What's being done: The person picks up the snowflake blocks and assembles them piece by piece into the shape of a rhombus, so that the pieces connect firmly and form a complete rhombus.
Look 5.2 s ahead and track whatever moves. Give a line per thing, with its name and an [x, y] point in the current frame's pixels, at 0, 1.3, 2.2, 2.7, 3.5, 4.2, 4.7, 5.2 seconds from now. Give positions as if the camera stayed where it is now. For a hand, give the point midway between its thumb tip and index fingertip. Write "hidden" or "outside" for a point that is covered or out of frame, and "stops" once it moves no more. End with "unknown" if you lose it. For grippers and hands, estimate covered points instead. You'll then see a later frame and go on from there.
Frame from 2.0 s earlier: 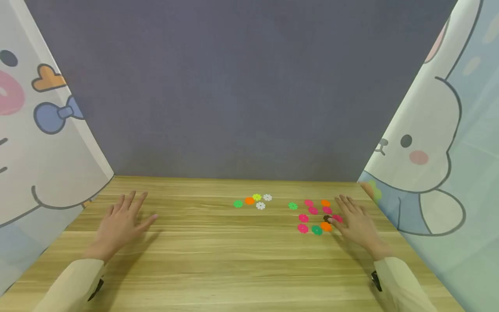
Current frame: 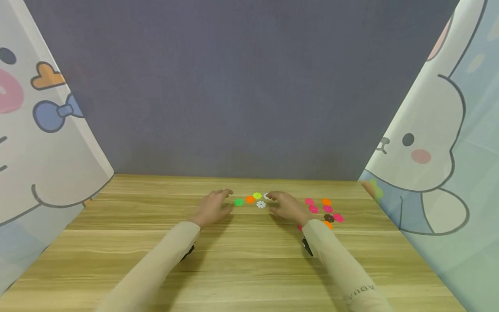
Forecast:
green snowflake block: [239, 203] [240, 202] [240, 204] [240, 201] [243, 204] [241, 210] [240, 211] [240, 214]
white snowflake block: [261, 205] [261, 204] [261, 204] [260, 199] [254, 203] [248, 210] [248, 211] [246, 214]
left hand: [230, 204] [240, 203] [239, 207] [237, 203] [241, 207] [239, 213] [239, 215] [237, 218]
right hand: [267, 206] [259, 207] [258, 208] [258, 200] [252, 203] [248, 210] [246, 213] [245, 215]

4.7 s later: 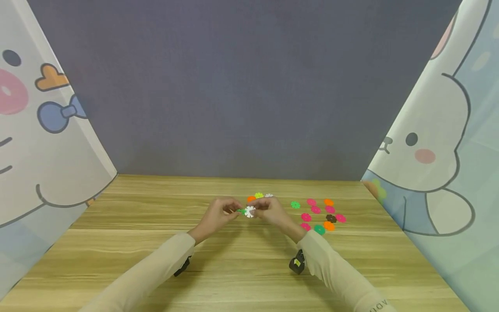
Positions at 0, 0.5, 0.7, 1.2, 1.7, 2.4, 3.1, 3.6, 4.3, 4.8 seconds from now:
green snowflake block: [242, 211] [241, 214] [240, 214] [239, 216] [235, 216] [232, 218] stops
white snowflake block: [249, 211] [248, 214] [247, 215] [245, 216] [242, 216] [240, 218] stops
left hand: [241, 215] [238, 218] [238, 219] [237, 220] [234, 221] [231, 222] stops
right hand: [248, 213] [246, 215] [246, 216] [244, 218] [241, 217] [252, 205] [253, 199] [249, 202] [254, 201] [254, 200]

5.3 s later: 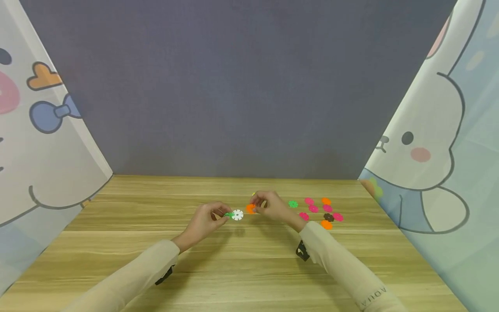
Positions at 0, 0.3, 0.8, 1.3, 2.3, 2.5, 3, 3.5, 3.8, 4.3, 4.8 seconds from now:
right hand: [250, 211] [248, 216] [247, 218] [245, 218] [243, 219] [244, 219] [251, 213] [260, 198] [260, 194] [257, 198] [256, 199]

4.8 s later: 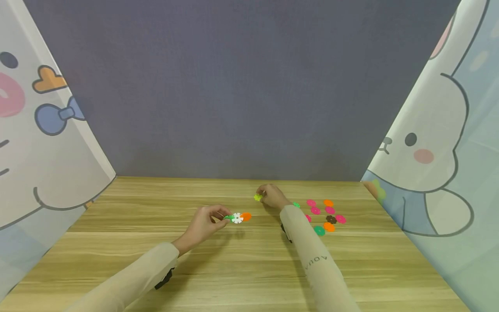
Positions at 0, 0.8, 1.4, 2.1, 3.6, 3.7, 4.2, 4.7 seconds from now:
yellow snowflake block: [258, 198] [258, 198] [259, 198] [259, 206] [251, 213] stops
right hand: [258, 200] [259, 201] [261, 199] [260, 206] [253, 213] [253, 213] [250, 213] [249, 215]

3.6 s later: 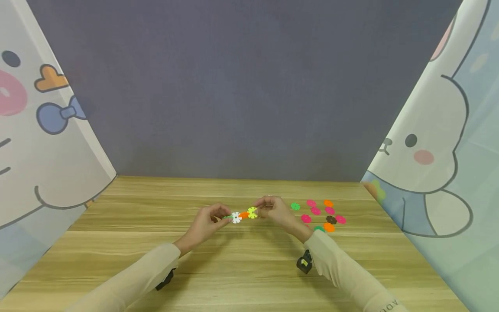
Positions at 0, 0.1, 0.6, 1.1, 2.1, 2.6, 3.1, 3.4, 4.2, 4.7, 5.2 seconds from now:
green snowflake block: [228, 218] hidden hidden hidden hidden hidden hidden hidden [222, 229] stops
orange snowflake block: [244, 216] [244, 215] [243, 217] [241, 217] [238, 218] [237, 215] stops
yellow snowflake block: [253, 212] [252, 212] [251, 213] [249, 214] [246, 213] [244, 211] [241, 209] stops
right hand: [254, 213] [254, 213] [251, 213] [250, 215] [247, 211] [264, 200] [271, 198] [269, 200] [274, 199] [272, 197] [265, 205]

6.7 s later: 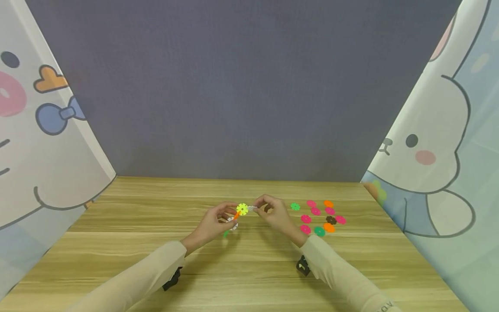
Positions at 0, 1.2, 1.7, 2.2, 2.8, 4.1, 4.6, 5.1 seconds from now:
white snowflake block: [233, 224] [229, 229] [229, 232] [227, 232] [226, 233] [227, 231] stops
yellow snowflake block: [242, 209] [239, 213] [236, 214] stops
white snowflake block: [252, 208] [247, 212] [245, 211] [241, 209] stops
green snowflake block: [296, 207] [296, 207] [296, 207] [294, 206] [293, 205] [291, 201] [275, 199] [258, 201]
right hand: [252, 211] [248, 215] [249, 214] [276, 208] [294, 207] [293, 201] [276, 198] [258, 200]

